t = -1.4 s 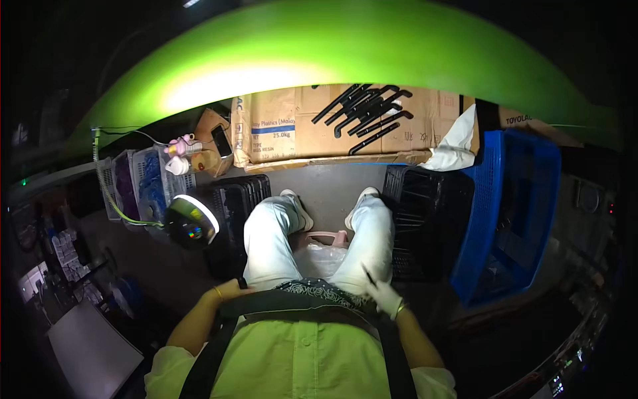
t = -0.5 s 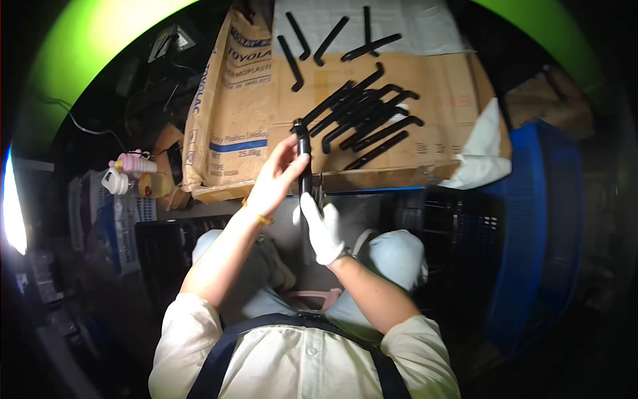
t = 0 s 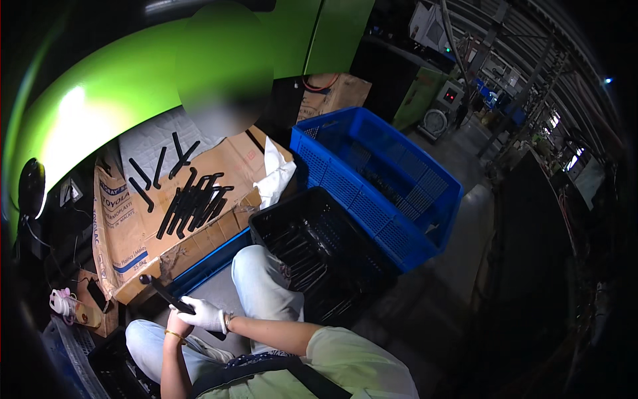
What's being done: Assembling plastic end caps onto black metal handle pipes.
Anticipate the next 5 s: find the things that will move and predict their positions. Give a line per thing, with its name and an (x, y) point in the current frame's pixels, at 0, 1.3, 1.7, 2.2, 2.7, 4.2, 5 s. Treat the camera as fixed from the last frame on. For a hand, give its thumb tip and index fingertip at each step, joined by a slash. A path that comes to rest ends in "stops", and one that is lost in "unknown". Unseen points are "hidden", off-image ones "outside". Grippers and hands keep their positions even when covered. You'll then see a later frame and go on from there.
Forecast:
black bent handle pipe: (179, 303) (156, 249) (187, 226) (188, 227) (196, 226) (147, 244) (136, 256)
left hand: (193, 314)/(192, 311) (111, 290)/(107, 288) (107, 287)/(95, 290) (107, 283)/(96, 290) (108, 283)/(91, 286) (162, 272)/(166, 271) (133, 270)/(145, 263)
right hand: (180, 315)/(175, 306) (161, 270)/(163, 265) (187, 240)/(190, 240) (187, 241)/(192, 242) (197, 242)/(200, 240) (148, 257)/(148, 259) (159, 269)/(159, 271)

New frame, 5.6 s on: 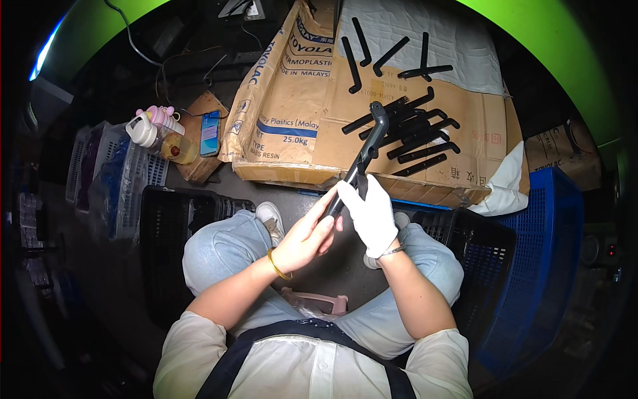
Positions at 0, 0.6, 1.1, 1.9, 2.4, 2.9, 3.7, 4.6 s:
black bent handle pipe: (359, 163) (318, 154) (322, 155) (336, 172) (322, 160) (329, 163) (322, 168) (284, 331)
small dark trimming knife: (362, 183) (315, 217) (318, 212) (352, 187) (322, 205) (321, 208) (342, 184) (312, 290)
left hand: (333, 221)/(335, 190) (292, 187)/(310, 175) (298, 190)/(314, 176) (318, 206)/(326, 211) (310, 200)/(315, 181) (315, 207)/(316, 185) (308, 203)/(313, 196) (302, 289)/(312, 282)
right hand: (340, 185)/(348, 189) (323, 228)/(316, 227) (321, 224)/(318, 221) (332, 196)/(338, 202) (330, 209)/(324, 214) (326, 220)/(324, 219) (339, 193)/(342, 183) (320, 298)/(315, 294)

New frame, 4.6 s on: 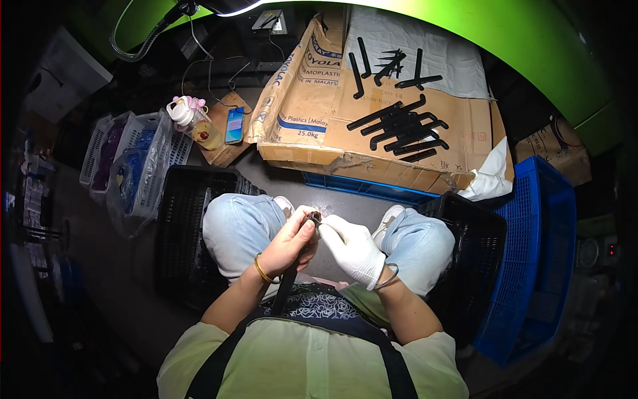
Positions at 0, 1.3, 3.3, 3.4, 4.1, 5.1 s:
black bent handle pipe: (292, 264) (308, 235) (287, 238) (284, 237) (306, 231) hidden
small dark trimming knife: (319, 222) hidden (322, 250) (320, 256) hidden hidden
left hand: (311, 222)/(319, 221) (308, 205)/(315, 196) (245, 211)/(271, 220) (238, 204)/(267, 213) (274, 194)/(303, 193) (205, 257)/(208, 257)
right hand: (325, 228)/(321, 229) (309, 202)/(309, 194) (313, 247)/(318, 239) (310, 258)/(314, 250) (309, 268)/(322, 266) (365, 240)/(362, 241)

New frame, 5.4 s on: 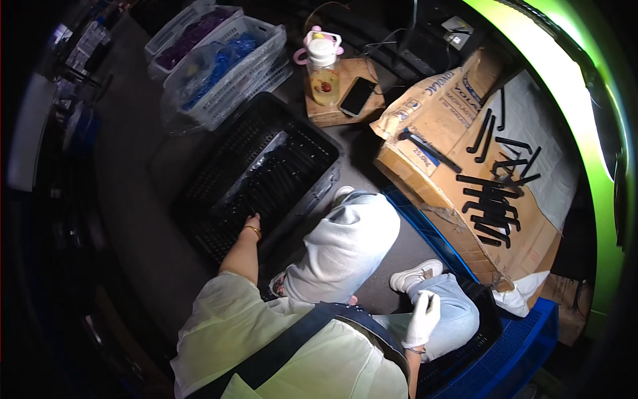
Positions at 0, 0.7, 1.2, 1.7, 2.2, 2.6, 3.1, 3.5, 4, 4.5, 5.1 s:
black bent handle pipe: (431, 151) (425, 154) (425, 156) (462, 225) (433, 232) (433, 249) (435, 251) (432, 250) (423, 244) (421, 260) (426, 266)
small dark trimming knife: hidden (446, 247) (453, 251) (435, 267) (412, 280) (392, 291) (387, 293) (392, 293) (398, 294) (401, 290) (396, 289)
left hand: (249, 213)/(245, 216) (411, 154)/(419, 144) (409, 161)/(417, 155) (445, 228)/(468, 215) (420, 234)/(431, 229) (424, 246)/(434, 244) (423, 252)/(431, 246) (420, 252)/(427, 244) (411, 242)/(422, 237) (410, 258)/(415, 243) (409, 270)/(419, 251)
right hand: (420, 292)/(417, 292) (444, 253)/(440, 250) (452, 247)/(454, 244) (425, 263)/(426, 255) (408, 285)/(400, 284) (395, 299)/(388, 297) (389, 299)/(382, 301) (384, 296)/(379, 298) (385, 292)/(398, 284) (403, 299)/(396, 293) (398, 298)/(390, 296)

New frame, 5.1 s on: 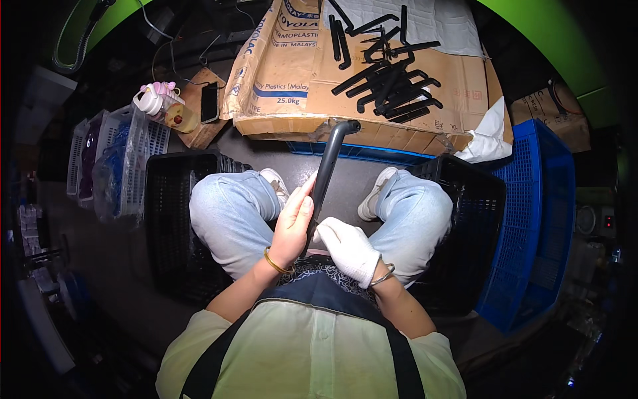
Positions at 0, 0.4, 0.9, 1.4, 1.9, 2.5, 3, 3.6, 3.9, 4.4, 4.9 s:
black bent handle pipe: (322, 185) (319, 190) (294, 248) (291, 250) (290, 248) (279, 240) (307, 206) (298, 200) (308, 208) (288, 214) (299, 214)
small dark trimming knife: (316, 223) (324, 211) (334, 195) (327, 215) (324, 216) (356, 189) (315, 214) (307, 219) (342, 200) hidden hidden
left hand: (311, 199)/(314, 176) (308, 199)/(314, 183) (317, 214)/(327, 204) (320, 215)/(324, 210) (320, 215)/(322, 212) (308, 204)/(314, 201) (296, 210)/(297, 206) (303, 221)/(296, 211) (277, 209)/(288, 202) (242, 168)/(277, 172) (250, 169)/(294, 167)
right hand: (321, 230)/(318, 233) (337, 213)/(334, 213) (331, 203)/(326, 208) (332, 221)/(330, 219) (330, 219)/(328, 228) (348, 199)/(347, 191) (323, 218)/(316, 221) (313, 228)/(307, 235) (340, 205)/(333, 212) (306, 237)/(314, 231) (306, 254)/(321, 252)

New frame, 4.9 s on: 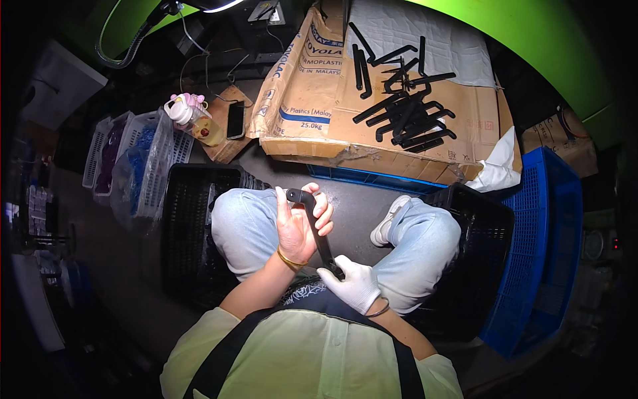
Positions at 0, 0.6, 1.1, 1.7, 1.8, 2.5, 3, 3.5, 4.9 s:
black bent handle pipe: (318, 231) (336, 232) hidden hidden hidden hidden hidden hidden hidden
black bent handle pipe: (376, 109) (376, 109) (376, 109) (376, 109) (376, 109) (376, 109) (376, 109) (376, 109) (356, 114)
small dark trimming knife: hidden hidden hidden hidden hidden hidden hidden (373, 189) (431, 75)
left hand: (276, 186)/(317, 188) (305, 191)/(333, 186) (340, 208)/(348, 209) (338, 214)/(344, 216) (346, 214)/(351, 216) (233, 162)/(240, 154) (215, 244)/(214, 248) (319, 109)/(318, 104) (333, 127)/(330, 119)
right hand: (320, 270)/(335, 270) (335, 265)/(348, 269) (443, 264)/(438, 271) (423, 243)/(414, 253) (422, 264)/(416, 274) (404, 201)/(398, 206) (376, 193)/(380, 197) (372, 195)/(375, 194) (431, 79)/(435, 80)

